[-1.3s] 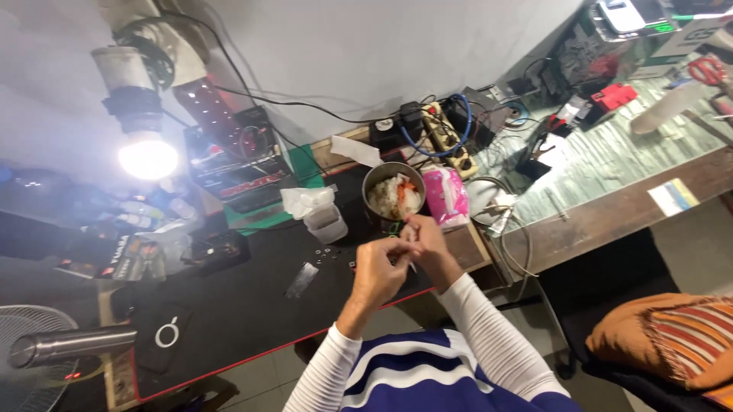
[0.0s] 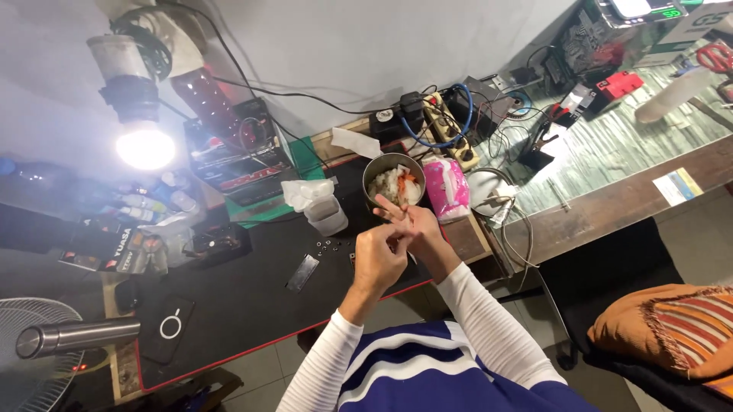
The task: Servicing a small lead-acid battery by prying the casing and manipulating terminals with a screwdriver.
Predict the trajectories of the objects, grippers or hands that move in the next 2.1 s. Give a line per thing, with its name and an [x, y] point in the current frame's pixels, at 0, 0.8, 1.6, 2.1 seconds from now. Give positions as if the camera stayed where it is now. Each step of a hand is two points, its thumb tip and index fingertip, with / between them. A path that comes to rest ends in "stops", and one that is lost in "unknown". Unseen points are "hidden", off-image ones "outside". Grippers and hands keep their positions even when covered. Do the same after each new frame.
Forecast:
right hand: [394, 205]/[391, 207] [398, 209]/[389, 200] [397, 214]/[386, 217] [402, 214]/[402, 225]

